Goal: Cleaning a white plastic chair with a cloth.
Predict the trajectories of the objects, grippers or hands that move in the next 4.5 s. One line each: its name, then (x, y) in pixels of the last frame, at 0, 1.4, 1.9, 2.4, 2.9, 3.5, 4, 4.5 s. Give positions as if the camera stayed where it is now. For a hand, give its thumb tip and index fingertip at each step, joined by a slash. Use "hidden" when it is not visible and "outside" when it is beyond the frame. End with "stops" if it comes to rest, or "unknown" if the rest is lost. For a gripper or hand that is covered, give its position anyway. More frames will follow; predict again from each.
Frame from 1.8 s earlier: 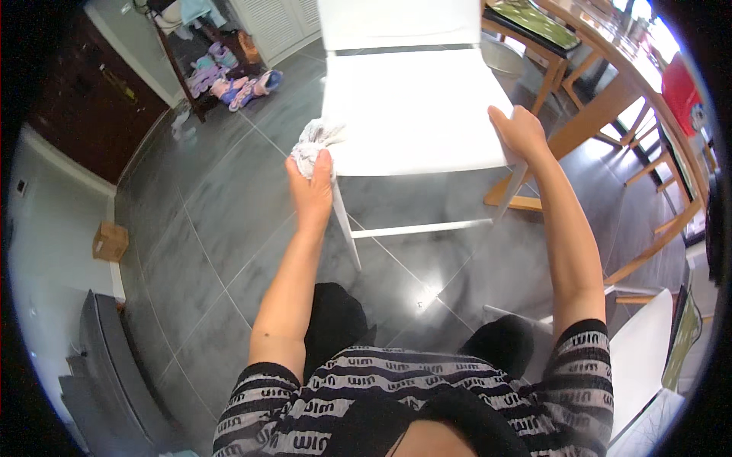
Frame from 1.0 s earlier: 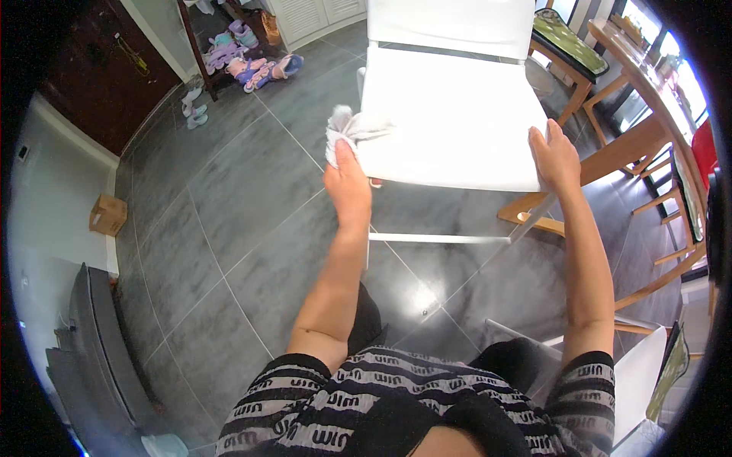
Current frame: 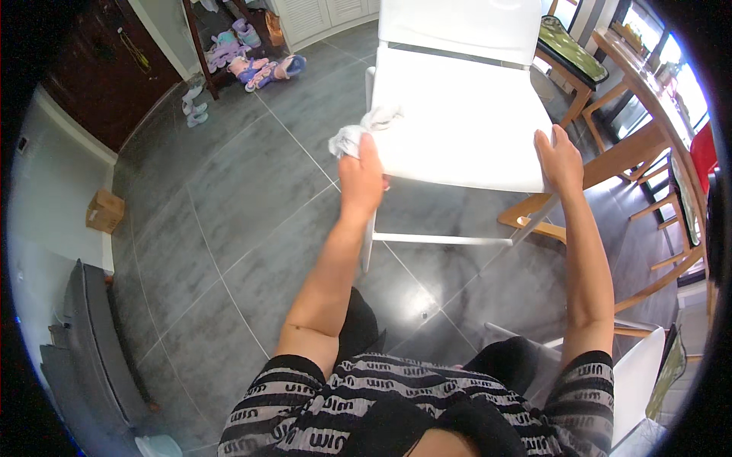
white cleaning cloth: (359, 134) (361, 167) (354, 160) (343, 167) (360, 204) (368, 125) (421, 176) (407, 176)
left hand: (368, 138)/(385, 150) (401, 178)/(387, 172) (352, 141)/(359, 140) (363, 132)/(378, 142) (352, 191)/(370, 203) (405, 141)/(401, 143) (442, 187)/(468, 170) (433, 184)/(459, 174)
right hand: (540, 134)/(557, 127) (540, 133)/(556, 130) (541, 133)/(558, 131) (543, 133)/(560, 133) (540, 131)/(557, 131) (539, 133)/(552, 133) (530, 133)/(547, 133) (532, 134)/(542, 139)

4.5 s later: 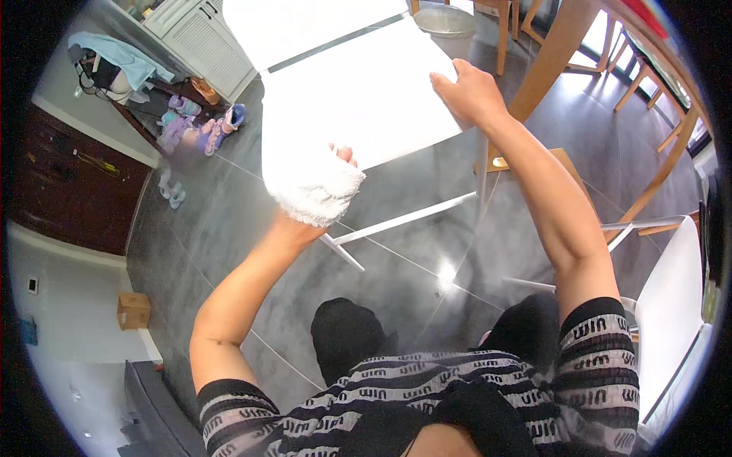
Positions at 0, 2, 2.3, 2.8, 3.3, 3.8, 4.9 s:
white cleaning cloth: (318, 185) (393, 135) (349, 148) (333, 154) (477, 102) (394, 75) (459, 133)
left hand: (350, 179)/(367, 158) (295, 117)/(290, 133) (297, 118)/(294, 131) (297, 119)/(294, 130) (292, 119)/(289, 130) (282, 118)/(286, 132) (281, 136)/(301, 141)
right hand: (435, 76)/(455, 74) (418, 155)/(416, 142) (372, 169)/(363, 159) (356, 181)/(349, 170) (478, 113)/(484, 93) (364, 80)/(373, 71) (434, 153)/(437, 140)

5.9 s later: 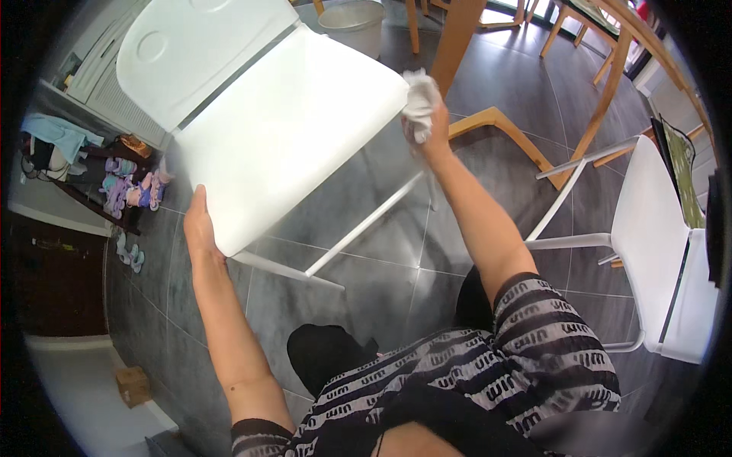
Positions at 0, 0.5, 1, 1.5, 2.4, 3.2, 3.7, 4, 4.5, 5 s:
white cleaning cloth: (420, 103) (436, 112) (361, 216) (312, 220) (393, 126) (293, 112) (320, 53) (222, 162) (228, 186) (176, 191)
left hand: (203, 184)/(223, 182) (204, 184)/(222, 182) (206, 178)/(226, 173) (211, 178)/(233, 170) (215, 179)/(237, 169) (216, 181)/(239, 171) (217, 182)/(240, 170) (212, 184)/(238, 170) (219, 184)/(244, 175) (157, 192)/(157, 189)
right hand: (411, 108)/(419, 95) (424, 127)/(426, 121) (357, 236)/(357, 227) (320, 232)/(309, 214) (372, 141)/(377, 127) (270, 87)/(276, 84) (313, 46)/(315, 41) (200, 159)/(194, 154) (200, 179)/(199, 174) (276, 93)/(270, 90)

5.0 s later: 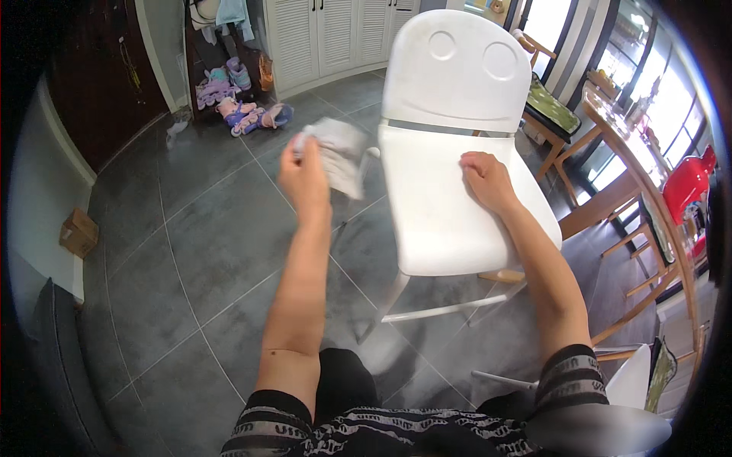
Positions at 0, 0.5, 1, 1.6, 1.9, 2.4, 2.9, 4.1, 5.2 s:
white cleaning cloth: (335, 154) (381, 129) (379, 135) (373, 134) (355, 148) (358, 146) (321, 156) (353, 169) (398, 155)
left hand: (323, 138)/(316, 133) (407, 141)/(368, 134) (389, 133)/(363, 132) (383, 137)/(362, 138) (370, 134)/(368, 135) (375, 134)/(373, 133) (321, 133)/(324, 129) (379, 146)/(377, 146) (419, 147)/(405, 138)
right hand: (468, 166)/(463, 158) (457, 167)/(452, 164) (453, 166)/(448, 164) (452, 165)/(448, 165) (452, 165)/(448, 165) (452, 164)/(448, 164) (450, 164)/(446, 164) (450, 165)/(448, 165) (457, 162)/(455, 159)

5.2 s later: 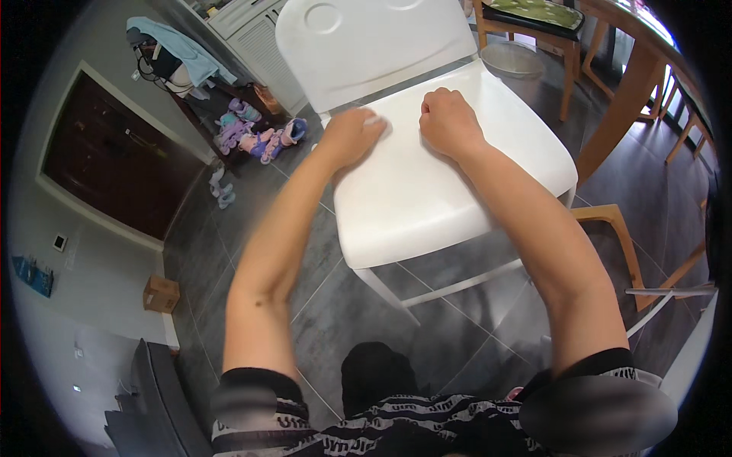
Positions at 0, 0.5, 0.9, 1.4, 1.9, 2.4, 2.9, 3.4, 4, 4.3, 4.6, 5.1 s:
white cleaning cloth: (364, 137) (353, 161) (360, 159) (370, 155) (359, 191) (367, 260) (381, 246) (363, 145) (352, 152) (365, 153) (351, 138) (348, 150)
left hand: (378, 120)/(367, 116) (387, 123)/(373, 119) (401, 129)/(387, 124) (397, 129)/(382, 125) (359, 145)/(343, 141) (384, 218)/(369, 206) (392, 189)/(379, 182) (353, 114)/(336, 115) (342, 128)/(347, 129) (343, 126)/(341, 129) (339, 125)/(343, 128) (348, 120)/(344, 121)
right hand: (430, 116)/(430, 113) (434, 107)/(431, 108) (458, 81)/(453, 83) (466, 78)/(459, 81) (470, 79)/(466, 82) (468, 80)/(464, 83) (473, 81)/(472, 84) (476, 79)/(471, 83) (474, 83)/(470, 88) (474, 83)/(469, 87) (474, 83)/(469, 87) (467, 85)/(464, 91)

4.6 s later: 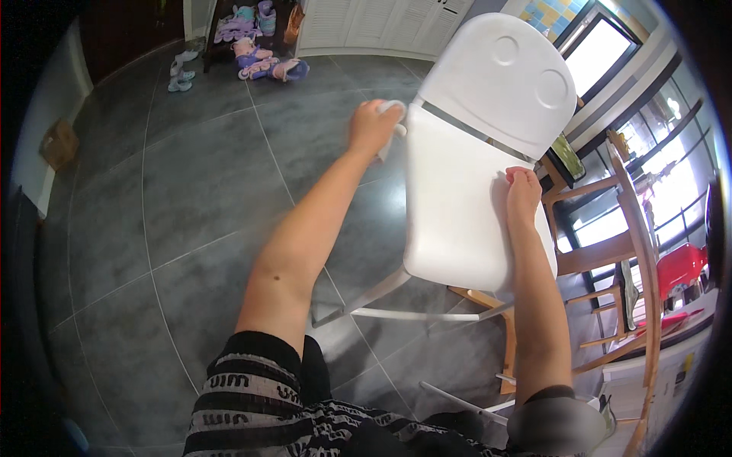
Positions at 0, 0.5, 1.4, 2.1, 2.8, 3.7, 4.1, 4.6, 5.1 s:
white cleaning cloth: (390, 128) (386, 137) (374, 147) (377, 144) (372, 156) (357, 111) (419, 148) (413, 109) (367, 154)
left hand: (395, 111)/(387, 114) (415, 117)/(402, 112) (415, 123)/(400, 111) (410, 128)/(390, 114) (418, 134)/(402, 120) (372, 94)/(369, 99) (410, 174)/(415, 160) (407, 111)/(410, 112) (358, 135)/(369, 138)

